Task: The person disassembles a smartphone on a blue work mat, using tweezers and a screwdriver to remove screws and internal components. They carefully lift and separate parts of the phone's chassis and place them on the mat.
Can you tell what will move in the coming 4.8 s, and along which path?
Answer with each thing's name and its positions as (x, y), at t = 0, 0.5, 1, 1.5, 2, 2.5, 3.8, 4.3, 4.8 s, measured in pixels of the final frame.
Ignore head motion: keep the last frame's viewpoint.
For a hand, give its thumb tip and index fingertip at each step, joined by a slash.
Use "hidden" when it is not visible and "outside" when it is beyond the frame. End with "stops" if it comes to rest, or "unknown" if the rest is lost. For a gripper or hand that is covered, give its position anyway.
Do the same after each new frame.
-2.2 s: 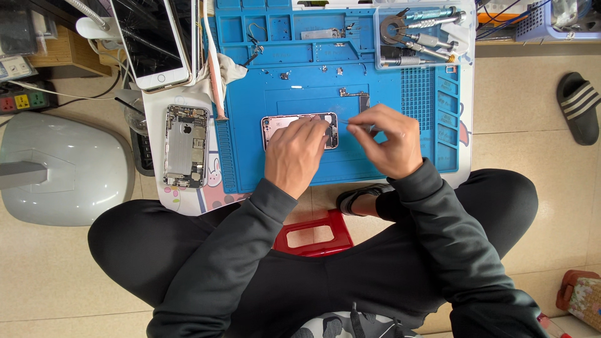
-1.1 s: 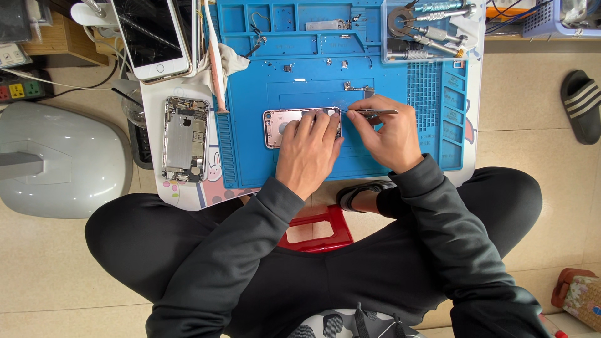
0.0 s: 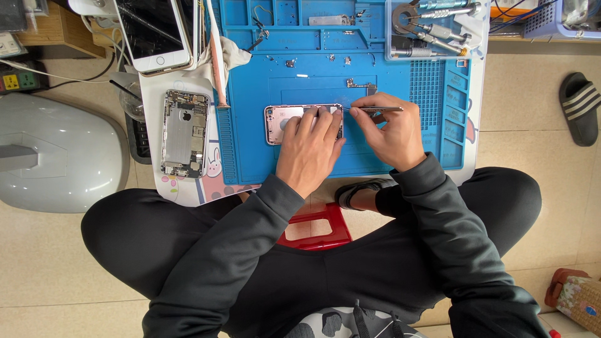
curved metal tweezers: (377, 109) (427, 113) (407, 124) (407, 138) stops
silver precision screwdriver: (440, 32) (440, 32) (440, 32) (440, 32) (446, 33) (406, 92) (366, 95) (364, 95) (361, 92)
right hand: (354, 107)/(353, 106) (411, 106)/(415, 90) (404, 143)/(404, 127) (436, 95)/(432, 84) (447, 35)/(450, 26) (394, 93)/(395, 85) (354, 100)/(354, 92) (352, 100)/(353, 92) (349, 99)/(348, 93)

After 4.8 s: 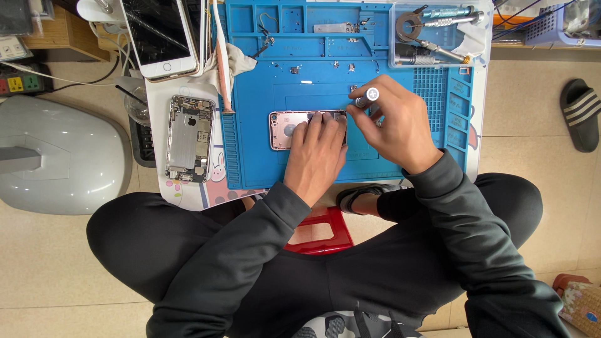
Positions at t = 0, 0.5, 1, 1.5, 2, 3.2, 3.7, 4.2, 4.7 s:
silver precision screwdriver: (366, 99) hidden hidden hidden hidden (441, 50) (450, 42) stops
left hand: (346, 145)/(342, 119) (344, 145)/(339, 115) (343, 145)/(341, 116) (344, 145)/(340, 115) (343, 144)/(340, 116) (345, 145)/(335, 121) (346, 148)/(322, 120) (339, 148)/(323, 123) (336, 148)/(328, 129)
right hand: (353, 106)/(353, 99) (351, 90)/(349, 85) (342, 91)/(350, 88) (353, 94)/(347, 79) (346, 92)/(342, 86) (456, 45)/(451, 43) (470, 46)/(461, 36) (470, 42)/(458, 35) (338, 122)/(339, 116)

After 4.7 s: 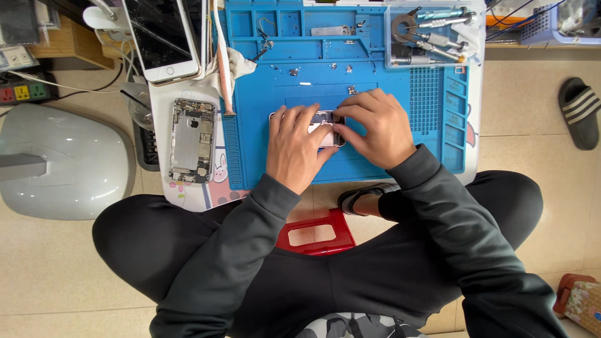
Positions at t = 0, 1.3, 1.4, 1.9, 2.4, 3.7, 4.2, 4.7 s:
curved metal tweezers: (407, 140) (407, 140) (407, 140) (407, 140) (402, 119) (350, 129) (360, 131) (361, 129)
right hand: (336, 122)/(337, 115) (342, 114)/(340, 112) (345, 112)/(342, 111) (416, 116)/(422, 116) (397, 120)/(399, 114) (354, 132)/(355, 132) (357, 129)/(360, 129) (359, 128)/(359, 130)

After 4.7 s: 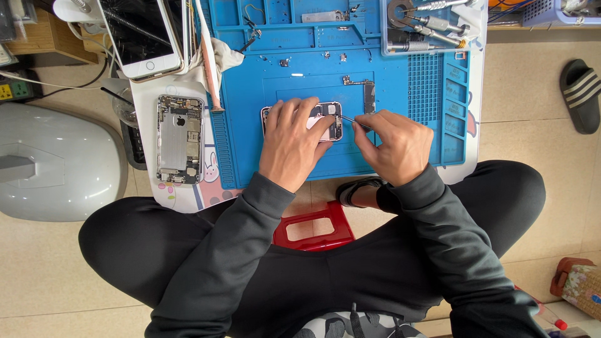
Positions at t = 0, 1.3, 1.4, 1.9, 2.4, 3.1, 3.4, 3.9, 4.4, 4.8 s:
curved metal tweezers: (357, 123) (437, 91) (449, 80) (421, 91) (421, 91) (388, 117) (392, 134) (385, 154) (386, 155) (389, 129)
left hand: (328, 141)/(330, 121) (328, 142)/(326, 121) (327, 142)/(324, 121) (327, 142)/(323, 122) (328, 143)/(324, 122) (338, 130)/(338, 135) (336, 125)/(338, 125) (339, 126)/(344, 124) (341, 126)/(344, 125) (333, 121)/(335, 113)
right hand: (355, 122)/(356, 124) (428, 80)/(439, 74) (427, 78)/(423, 75) (407, 84)/(409, 90) (407, 84)/(408, 91) (381, 110)/(370, 123) (368, 128)/(373, 120) (369, 143)/(362, 147) (370, 144)/(361, 149) (368, 122)/(367, 122)

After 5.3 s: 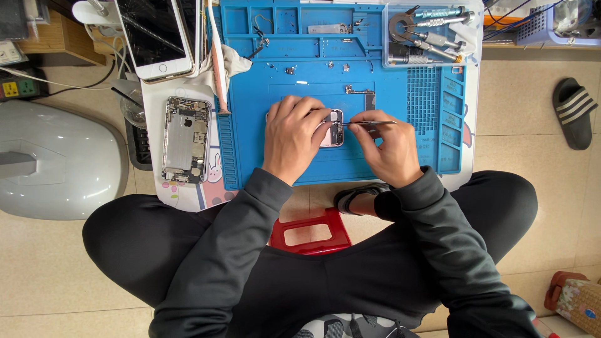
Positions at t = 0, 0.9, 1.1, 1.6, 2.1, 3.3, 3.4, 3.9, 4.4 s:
curved metal tweezers: (368, 123) (365, 122) (365, 123) (367, 121) (367, 122) (367, 121) (367, 122) (368, 122) (435, 118)
right hand: (355, 124)/(352, 121) (352, 123)/(349, 120) (352, 124)/(349, 120) (354, 122)/(351, 120) (354, 122)/(351, 120) (353, 122)/(351, 120) (354, 123)/(351, 120) (354, 123)/(351, 120) (423, 113)/(426, 101)

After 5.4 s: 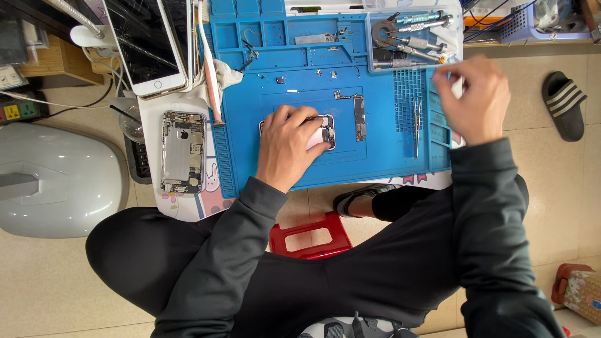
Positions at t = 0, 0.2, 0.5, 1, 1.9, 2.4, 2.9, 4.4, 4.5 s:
silver precision screwdriver: (419, 44) (419, 44) (420, 41) (412, 82) (356, 110) (350, 116) (348, 118) (335, 121) (332, 118)
right hand: (438, 73)/(437, 74) (428, 49)/(431, 37) (426, 41)/(430, 35) (412, 75)/(417, 76) (339, 114)/(339, 113) (334, 120)/(336, 116) (334, 121)/(333, 116) (323, 123)/(328, 109) (325, 117)/(327, 111)

